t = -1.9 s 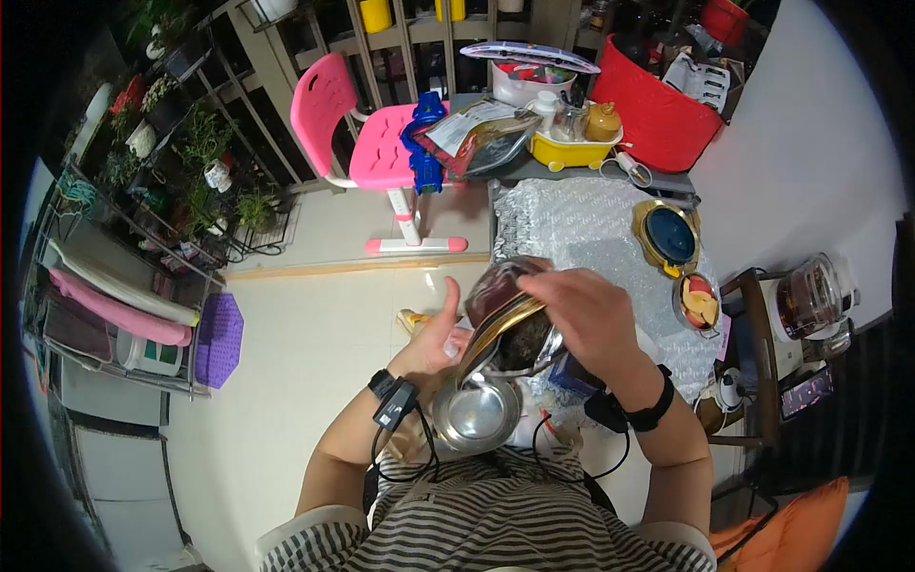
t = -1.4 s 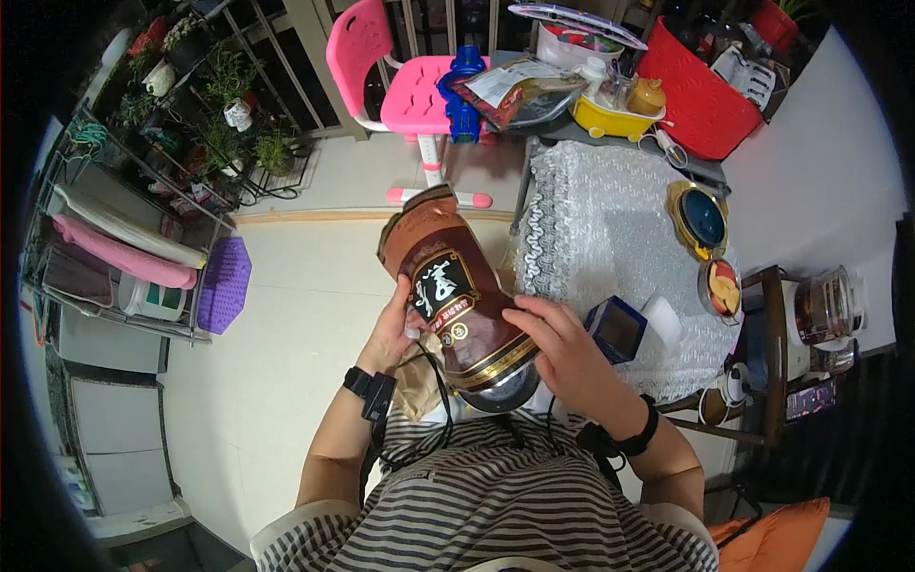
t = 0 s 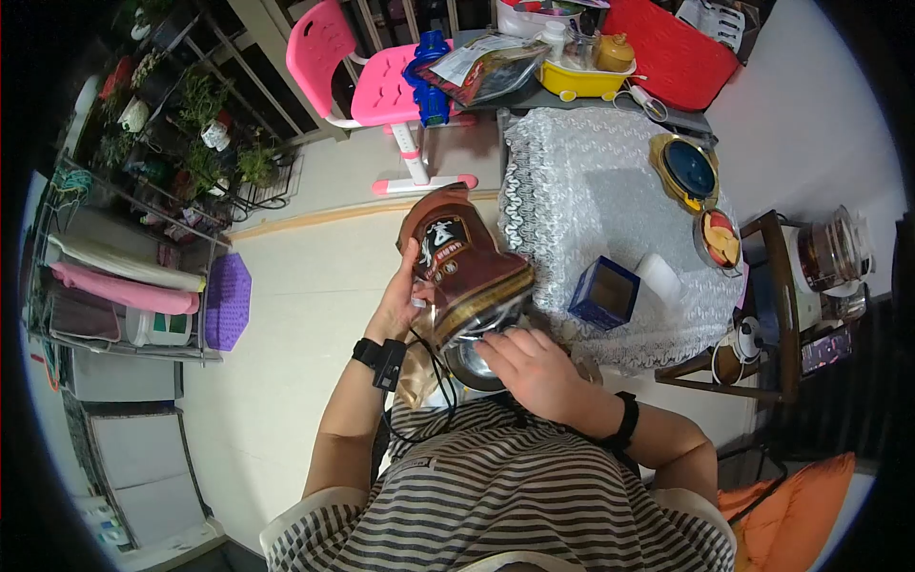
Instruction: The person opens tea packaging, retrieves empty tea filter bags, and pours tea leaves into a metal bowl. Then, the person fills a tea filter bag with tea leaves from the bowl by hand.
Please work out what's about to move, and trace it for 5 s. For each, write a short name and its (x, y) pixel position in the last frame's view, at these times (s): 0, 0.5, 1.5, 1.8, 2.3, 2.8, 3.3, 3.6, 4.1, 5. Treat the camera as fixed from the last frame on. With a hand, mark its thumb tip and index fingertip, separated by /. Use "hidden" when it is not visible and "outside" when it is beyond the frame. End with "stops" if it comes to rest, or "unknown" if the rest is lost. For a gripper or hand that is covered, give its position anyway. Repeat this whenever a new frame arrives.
brown tea pouch: (457, 265) (468, 269) (447, 260) (450, 256) (453, 255) (471, 258) (480, 269) (450, 271) (451, 265) (486, 197)
white tea filter bag: (419, 302) (422, 297) hidden hidden hidden hidden hidden hidden (379, 328) hidden
left hand: (412, 240)/(430, 257) (417, 236)/(435, 254) (411, 248)/(414, 234) (411, 246)/(419, 235) (414, 249)/(421, 231) (429, 222)/(441, 231) (441, 220)/(460, 241) (422, 245)/(453, 248) (418, 261)/(450, 282) (424, 143)/(412, 124)
right hand: (501, 370)/(483, 345) (492, 370)/(493, 360) (536, 320)/(537, 301) (541, 318)/(543, 304) (545, 325)/(544, 313) (548, 306)/(547, 289) (553, 281)/(548, 272) (525, 288)/(514, 246) (517, 270)/(514, 250) (568, 169)/(584, 143)

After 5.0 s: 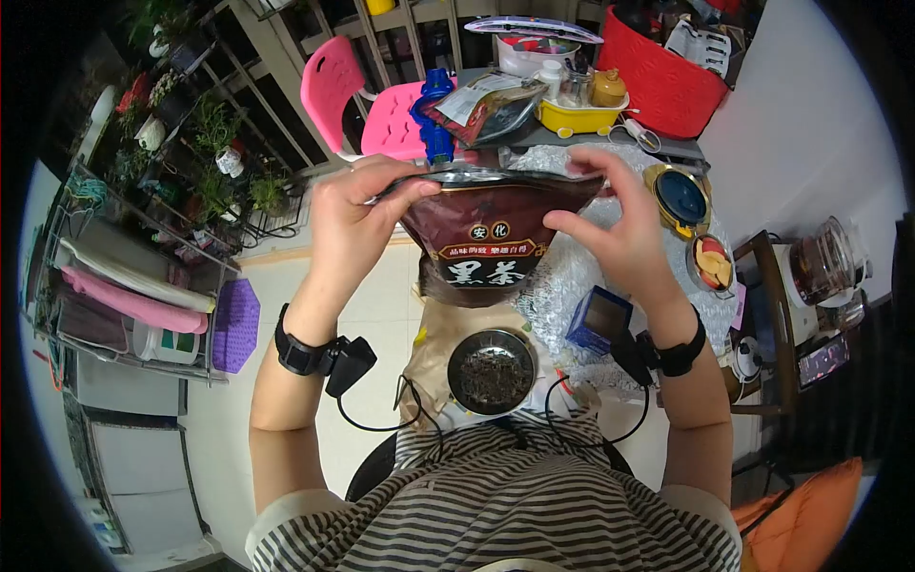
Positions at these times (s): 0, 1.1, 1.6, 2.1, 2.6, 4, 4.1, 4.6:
brown tea pouch: (483, 236) (591, 185) (606, 170) (611, 170) (626, 172) (602, 119) stops
blue square tin: (599, 319) (599, 319) (599, 319) (599, 319) (599, 319) (595, 317) (590, 306) (574, 273)
white tea filter bag: hidden hidden hidden hidden (514, 164) (427, 301) (433, 327) (432, 331)
left hand: (430, 189)/(420, 172) (591, 120)/(586, 109) (601, 105)/(595, 97) (601, 96)/(593, 86) (548, 165)/(541, 155) (456, 293)/(463, 290) (444, 287)/(456, 287) (440, 347)/(436, 293)
right hand: (554, 209)/(569, 185) (628, 127)/(623, 115) (652, 125)/(655, 111) (676, 142)/(684, 136) (675, 135)/(677, 128) (598, 345)/(603, 274) (594, 343)/(599, 276) (549, 288)/(557, 238)

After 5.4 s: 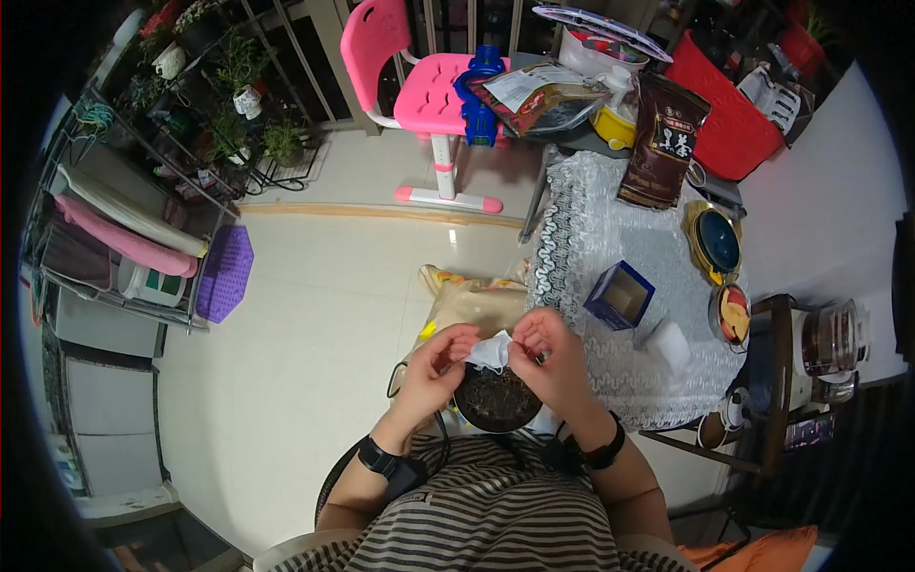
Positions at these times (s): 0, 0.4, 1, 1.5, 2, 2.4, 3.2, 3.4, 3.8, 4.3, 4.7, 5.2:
white tea filter bag: (489, 352) (491, 359) (496, 360) (488, 355) (488, 375) (467, 362) (457, 351) (462, 351) (466, 352) (464, 352) (467, 351) (454, 348)
smartphone on a stand: (809, 430) (809, 430) (809, 430) (809, 430) (809, 430) (809, 430) (814, 429) (814, 428) (814, 428) (816, 429) (836, 421) (831, 380)
left hand: (463, 367)/(473, 326) (485, 366)/(493, 341) (491, 363)/(497, 347) (485, 357)/(492, 345) (495, 377)/(508, 372) (476, 357)/(484, 351) (464, 346)/(472, 343) (469, 347)/(478, 344) (472, 349)/(481, 346) (469, 347)/(478, 344) (474, 347)/(481, 344) (460, 343)/(469, 340)
right hand: (511, 346)/(519, 331) (511, 349)/(518, 332) (514, 355)/(521, 337) (504, 367)/(513, 354) (545, 395)/(546, 379) (735, 409)/(746, 410) (791, 411)/(803, 463) (793, 411)/(798, 459) (794, 411)/(797, 458) (795, 409)/(796, 461) (814, 404)/(818, 452) (804, 365)/(820, 406)

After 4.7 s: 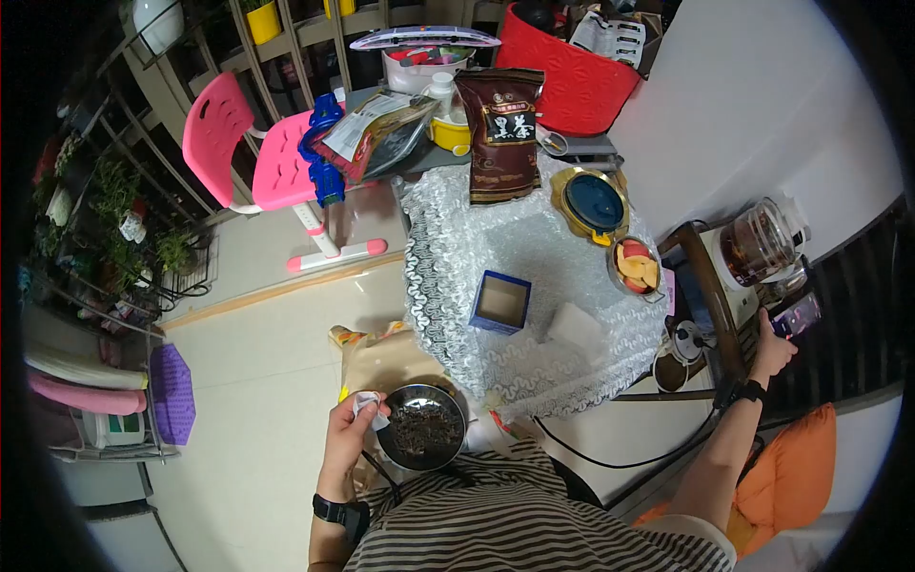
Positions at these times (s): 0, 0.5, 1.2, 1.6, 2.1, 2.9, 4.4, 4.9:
smartphone on a stand: (795, 316) (771, 284) (747, 320) (666, 319) (659, 301) (780, 333) (769, 337) (769, 337)
right hand: (763, 311)/(789, 351) (734, 283)/(770, 312) (702, 323)/(751, 330) (622, 325)/(683, 338) (617, 309)/(684, 324) (742, 330)/(787, 354) (770, 333)/(776, 338) (720, 343)/(725, 337)

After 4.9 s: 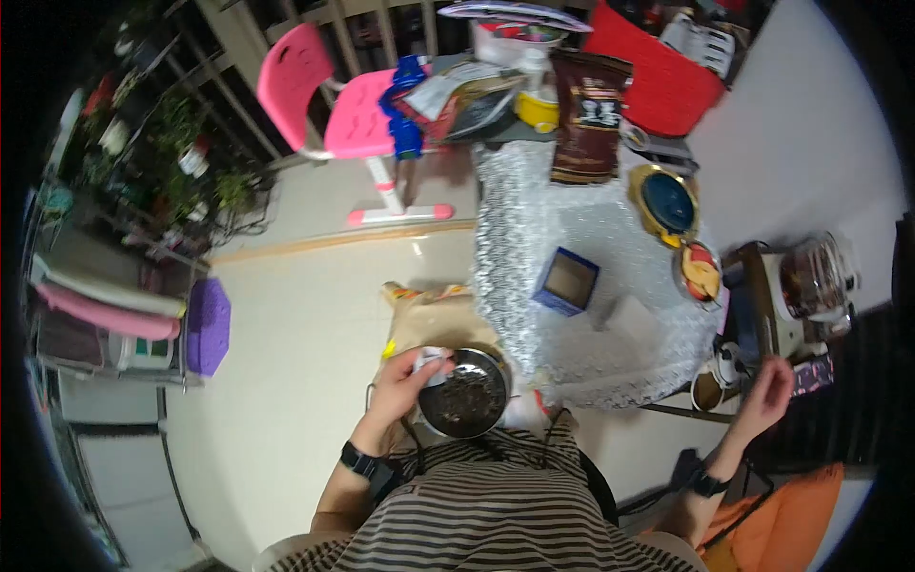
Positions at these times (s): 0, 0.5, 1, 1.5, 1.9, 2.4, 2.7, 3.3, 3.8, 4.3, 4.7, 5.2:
white tea filter bag: (433, 365) (422, 388) (435, 392) (443, 394) (437, 415) (429, 406) (422, 398) (447, 394) (447, 394) (454, 393) (447, 398) (448, 397)
left hand: (436, 361)/(449, 354) (433, 388)/(444, 371) (445, 400)/(451, 381) (440, 408)/(447, 373) (441, 429)/(452, 392) (432, 422)/(432, 398) (427, 412)/(423, 386) (450, 405)/(448, 382) (455, 398)/(453, 377) (453, 396)/(459, 374) (458, 406)/(460, 367) (455, 407)/(449, 377)
right hand: (765, 366)/(771, 361) (441, 396)/(436, 384) (453, 398)/(453, 391) (455, 408)/(449, 398) (457, 427)/(452, 422) (484, 398)/(481, 387) (464, 406)/(453, 388) (468, 395)/(464, 382) (467, 391)/(463, 379) (468, 393)/(466, 381) (465, 403)/(461, 391) (466, 403)/(465, 393)

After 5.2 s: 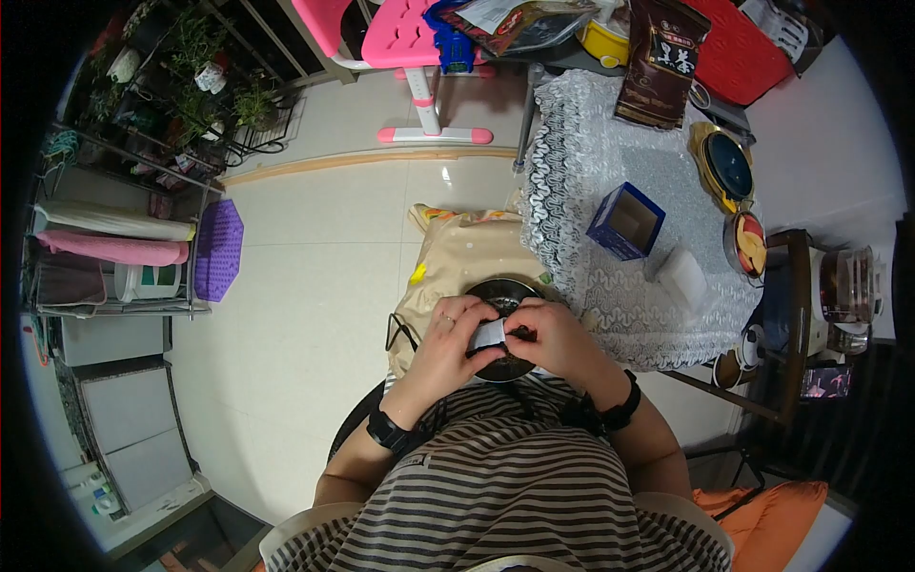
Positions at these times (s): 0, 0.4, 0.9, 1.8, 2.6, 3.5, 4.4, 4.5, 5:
white tea filter bag: (489, 335) (494, 328) (488, 319) (493, 333) (492, 326) (476, 315) (490, 318) stops
left hand: (496, 347)/(495, 311) (491, 348)/(489, 337) (488, 347)/(487, 337) (482, 342)/(482, 334) (492, 335)/(494, 308) (471, 328)/(469, 300) (489, 332)/(489, 304) stops
right hand: (508, 343)/(507, 331) (509, 339)/(508, 325) (511, 343)/(503, 322) (513, 333)/(509, 326) (507, 327)/(511, 323) (506, 344)/(504, 326) (507, 327)/(509, 314) (509, 327)/(511, 308) (521, 324)/(522, 305)

